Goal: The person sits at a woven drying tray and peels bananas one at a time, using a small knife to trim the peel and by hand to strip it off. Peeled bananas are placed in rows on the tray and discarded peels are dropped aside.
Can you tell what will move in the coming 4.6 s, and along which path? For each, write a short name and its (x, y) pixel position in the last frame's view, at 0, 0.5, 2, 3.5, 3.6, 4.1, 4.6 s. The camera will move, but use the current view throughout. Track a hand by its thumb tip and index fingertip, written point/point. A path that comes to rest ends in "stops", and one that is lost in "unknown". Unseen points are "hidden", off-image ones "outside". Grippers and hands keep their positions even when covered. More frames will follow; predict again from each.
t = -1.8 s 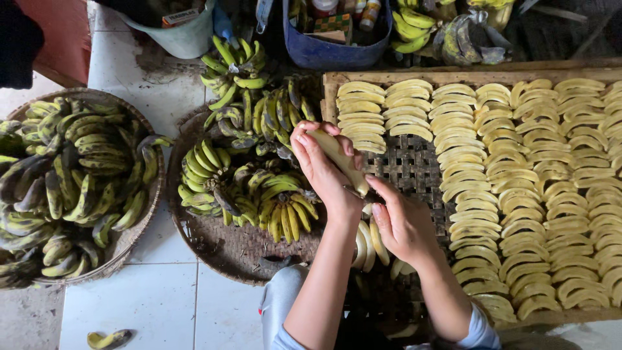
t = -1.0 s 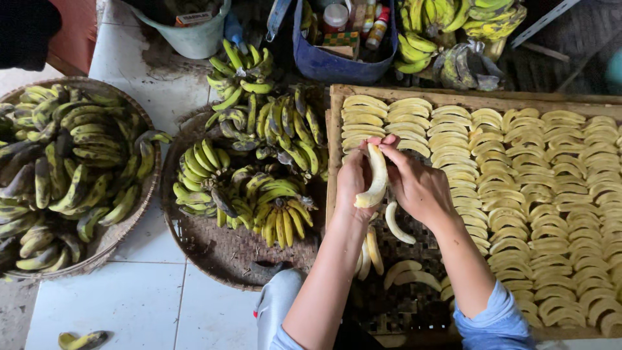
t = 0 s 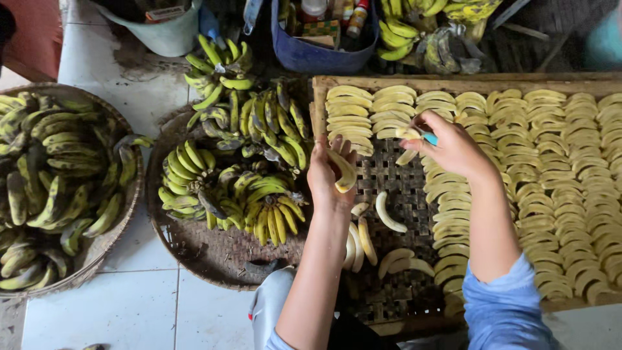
small knife with turquoise handle: (421, 133) (378, 145) (380, 182) (393, 206) (393, 215) (425, 197) (381, 213)
peeled pale yellow banana: (344, 171) (341, 173) (362, 184) (367, 174) stops
peeled curved white banana: (386, 214) (386, 214) hidden (384, 215) (383, 212) (415, 181) (361, 172)
left hand: (318, 143)/(327, 132) (309, 151)/(317, 136) (340, 138)/(334, 125) (339, 135)/(339, 126) (352, 139)/(354, 132) (391, 158)/(389, 135) (307, 150)/(322, 141)
right hand: (406, 142)/(411, 128) (362, 156)/(365, 155) (366, 174)/(363, 177) (378, 213)/(394, 206) (375, 221)/(391, 213) (422, 180)/(406, 180) (386, 223)/(386, 198)

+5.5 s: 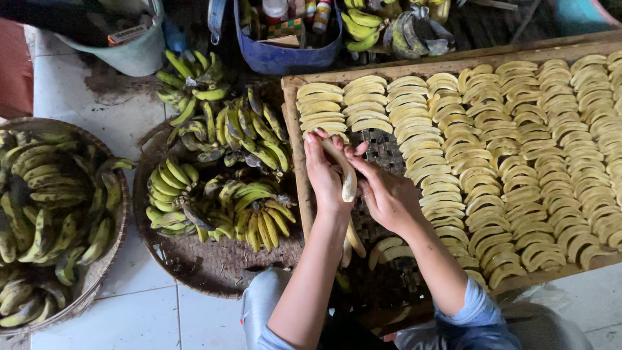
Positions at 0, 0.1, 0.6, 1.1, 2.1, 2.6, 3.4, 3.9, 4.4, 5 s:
small knife with turquoise handle: hidden hidden hidden (400, 127) (380, 119) (394, 131) (392, 134) (389, 133) (369, 162) (381, 126)
peeled curved white banana: (344, 168) (347, 170) (364, 176) (366, 167) (327, 161) (331, 161) (332, 164) (332, 164) (354, 157) (369, 145)
left hand: (308, 137)/(325, 138) (318, 135)/(335, 139) (352, 134)/(371, 136) (351, 138)/(372, 127) (305, 140)/(310, 130) (306, 136)/(312, 127) (309, 139)/(315, 129) (309, 138)/(316, 130) (342, 130)/(334, 115) (316, 133)/(307, 122)
right hand: (362, 181)/(356, 157) (365, 177)/(357, 153) (382, 162)/(374, 139) (401, 138)/(410, 110) (359, 120)/(360, 116) (374, 128)/(389, 120) (384, 133)/(392, 126) (381, 129)/(393, 123) (353, 160)/(355, 166) (365, 136)/(369, 127)

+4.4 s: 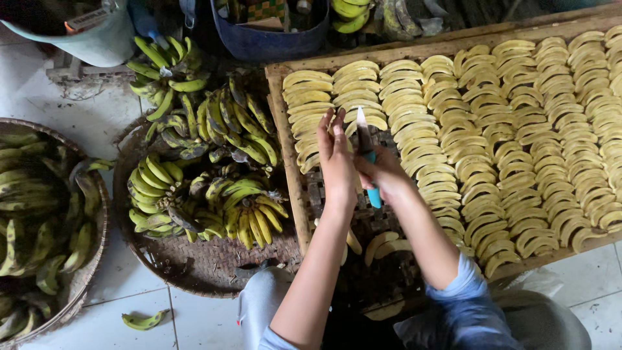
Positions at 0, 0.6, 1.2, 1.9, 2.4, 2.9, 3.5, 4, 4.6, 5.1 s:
small knife with turquoise handle: (367, 157) (379, 115) (381, 128) (341, 204) (348, 114) (357, 217) (402, 206) (386, 212) (361, 222) hidden
peeled curved white banana: (350, 151) (366, 135) (366, 134) (369, 139) stops
peeled orange-tinted banana: (353, 242) (353, 242) (353, 242) (353, 242) (353, 242) (353, 242) (385, 219) (357, 205) (337, 186) (361, 177)
small banana piece: (339, 200) (339, 200) (339, 200) (341, 209) (343, 119) hidden hidden hidden hidden hidden
left hand: (336, 123)/(326, 105) (306, 127)/(296, 115) (305, 127)/(298, 115) (292, 138)/(293, 125) (293, 130)/(294, 116) (295, 122)/(299, 111) (340, 158)/(343, 147) (315, 166)/(329, 153) (298, 154)/(308, 142) (330, 150)/(342, 145)
right hand: (350, 156)/(353, 162) (361, 127)/(366, 116) (362, 131)/(377, 118) (336, 211)/(336, 199) (330, 113)/(342, 111) (343, 233)/(352, 216) (383, 211)/(389, 196) (386, 235)/(387, 207) (370, 228)/(366, 202) (375, 202)/(373, 180)

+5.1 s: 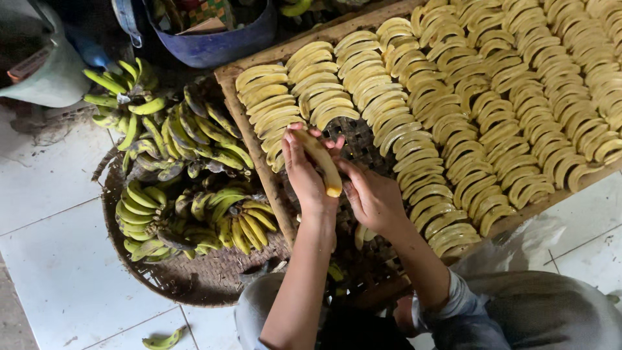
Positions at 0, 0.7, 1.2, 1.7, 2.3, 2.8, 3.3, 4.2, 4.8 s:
small knife with turquoise handle: hidden hidden (374, 161) (351, 118) (362, 119) (356, 149) (360, 129) (339, 214) (334, 216)
peeled orange-tinted banana: (320, 159) (353, 181) (343, 175) (299, 161) (304, 159) (333, 159) (342, 142) (349, 137) (349, 137)
left hand: (289, 137)/(300, 130) (335, 151)/(352, 143) (334, 146)/(343, 129) (270, 146)/(275, 130) (274, 139)/(282, 128) (313, 120)/(306, 102) (282, 131)/(269, 120) (266, 124)/(258, 114) (274, 130)/(273, 118)
right hand: (346, 182)/(338, 159) (366, 170)/(362, 149) (360, 175)/(348, 147) (344, 132)/(342, 127) (351, 122)/(359, 114) (342, 155)/(342, 152) (346, 138)/(347, 130) (332, 223)/(340, 209) (329, 231)/(336, 215)

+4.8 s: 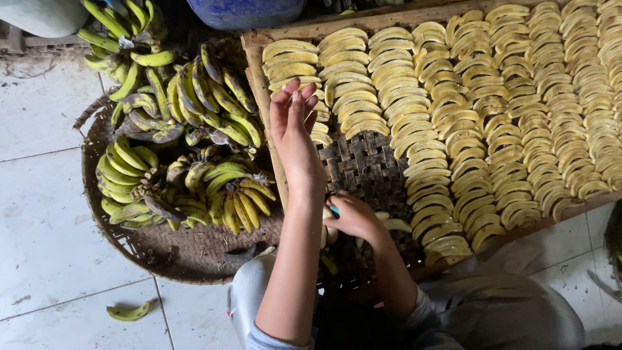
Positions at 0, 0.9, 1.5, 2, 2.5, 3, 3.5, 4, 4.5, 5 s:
small knife with turquoise handle: (331, 207) (356, 186) (346, 174) hidden hidden hidden (453, 114) (382, 135) (378, 127) (381, 138)
peeled cream banana: (330, 224) (323, 139) (314, 133) (334, 138) (347, 147) (365, 144) (373, 158) (351, 168) (343, 157) (336, 152)
left hand: (297, 100)/(296, 85) (268, 114)/(281, 94) (266, 106)/(280, 103) (295, 102)/(309, 102) (327, 102)/(340, 106) (341, 110)/(369, 97) (380, 127)/(395, 108) (348, 118)/(377, 123) (334, 119)/(348, 120) (325, 119)/(319, 115)
right hand: (324, 222)/(334, 206) (366, 192)/(362, 163) (354, 181)/(347, 156) (356, 158)/(349, 133) (363, 138)/(353, 113) (391, 120)/(397, 94) (467, 128)/(471, 91) (370, 146)/(362, 130) (360, 139)/(359, 134) (369, 143)/(378, 122)

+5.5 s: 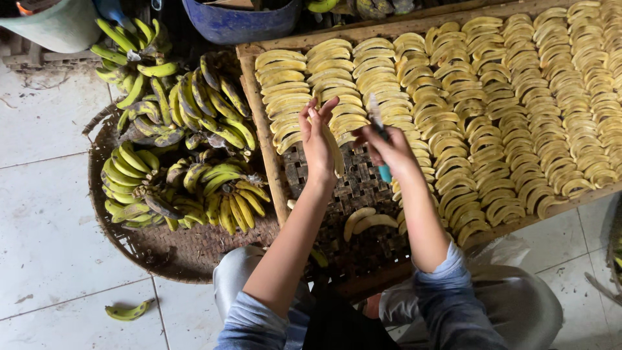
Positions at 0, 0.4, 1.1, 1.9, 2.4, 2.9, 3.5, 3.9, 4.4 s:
small knife with turquoise handle: (379, 138) (355, 123) (373, 129) (360, 153) (357, 216) (386, 195) (393, 237) (371, 237) hidden
peeled cream banana: (334, 154) (333, 120) (361, 141) (350, 148) (358, 151) stops
peeled cream banana: (356, 218) (356, 218) (356, 218) (356, 218) (352, 227) (372, 197) (346, 197) (340, 191) (349, 193)
left hand: (310, 106)/(316, 93) (284, 93)/(272, 88) (259, 94)/(263, 93) (268, 96)/(271, 93) (274, 108)/(276, 102) (328, 149)/(327, 140) (315, 178)/(331, 162) (312, 174)/(326, 170) (320, 170)/(333, 171)
right hand: (363, 128)/(358, 138) (332, 121)/(333, 123) (353, 138)/(353, 133) (350, 148)/(346, 144) (352, 232)/(346, 217) (364, 205)/(370, 202) (386, 247)/(379, 220) (385, 252)/(379, 223) (383, 236)/(378, 213)

